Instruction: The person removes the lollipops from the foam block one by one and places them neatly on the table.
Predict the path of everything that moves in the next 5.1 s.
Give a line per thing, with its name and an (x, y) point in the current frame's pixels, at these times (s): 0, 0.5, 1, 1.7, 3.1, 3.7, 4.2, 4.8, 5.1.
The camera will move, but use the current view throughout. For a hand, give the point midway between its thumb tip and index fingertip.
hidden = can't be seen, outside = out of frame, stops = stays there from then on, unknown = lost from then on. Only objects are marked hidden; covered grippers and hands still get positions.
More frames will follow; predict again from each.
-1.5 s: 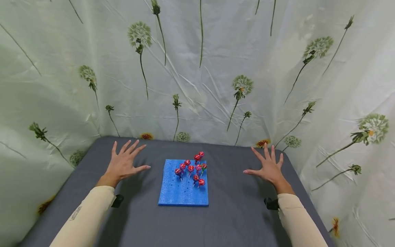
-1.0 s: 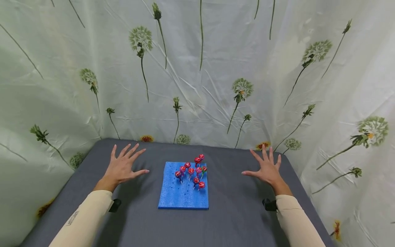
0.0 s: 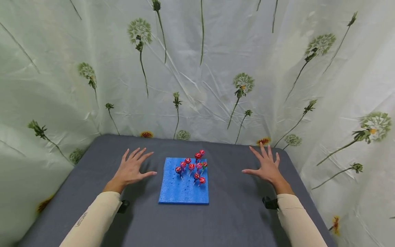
left hand: (150, 164) (154, 171) (159, 176) (165, 179) stops

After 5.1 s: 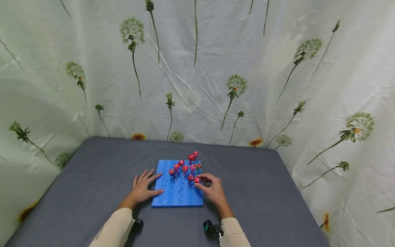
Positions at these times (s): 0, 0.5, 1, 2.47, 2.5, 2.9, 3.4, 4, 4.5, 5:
pink wrapped lollipop: (197, 180) (200, 177) (203, 173) (210, 165) stops
right hand: (194, 181) (197, 178) (201, 175) (209, 164) stops

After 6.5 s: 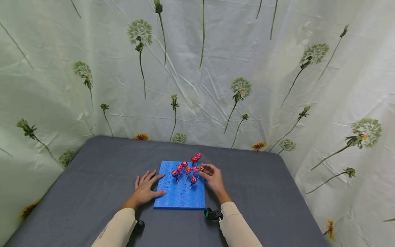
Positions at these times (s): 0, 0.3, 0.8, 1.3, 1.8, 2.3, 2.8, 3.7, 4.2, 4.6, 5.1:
green wrapped lollipop: (201, 168) (202, 168) (201, 168) (203, 166) (207, 164) (211, 164) (218, 164) (221, 164) (220, 167) stops
right hand: (199, 170) (198, 169) (199, 169) (201, 167) (205, 165) (209, 166) (217, 165) (220, 164) (219, 167) stops

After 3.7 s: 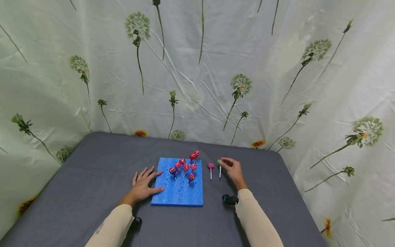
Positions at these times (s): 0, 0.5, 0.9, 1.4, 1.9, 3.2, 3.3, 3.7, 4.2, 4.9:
right hand: (219, 162) (217, 165) (217, 165) (217, 165) (217, 165) (202, 168) (200, 168) (195, 168) (193, 166) (191, 168)

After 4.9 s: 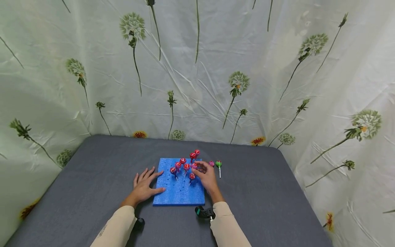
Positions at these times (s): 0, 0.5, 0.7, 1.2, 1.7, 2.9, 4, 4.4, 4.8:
pink wrapped lollipop: (194, 166) (194, 166) (195, 165) (200, 162) (208, 162) (221, 162) (226, 163) stops
right hand: (191, 167) (192, 167) (192, 166) (197, 162) (206, 163) (220, 160) (224, 163) stops

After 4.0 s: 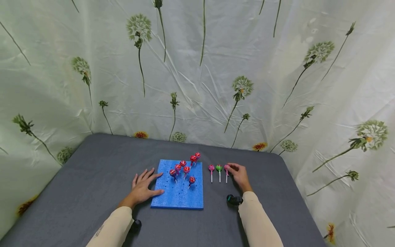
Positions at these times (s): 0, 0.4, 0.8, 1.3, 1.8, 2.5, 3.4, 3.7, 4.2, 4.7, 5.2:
right hand: (225, 167) (224, 167) (224, 168) (225, 168) (226, 166) (206, 175) (191, 180) stops

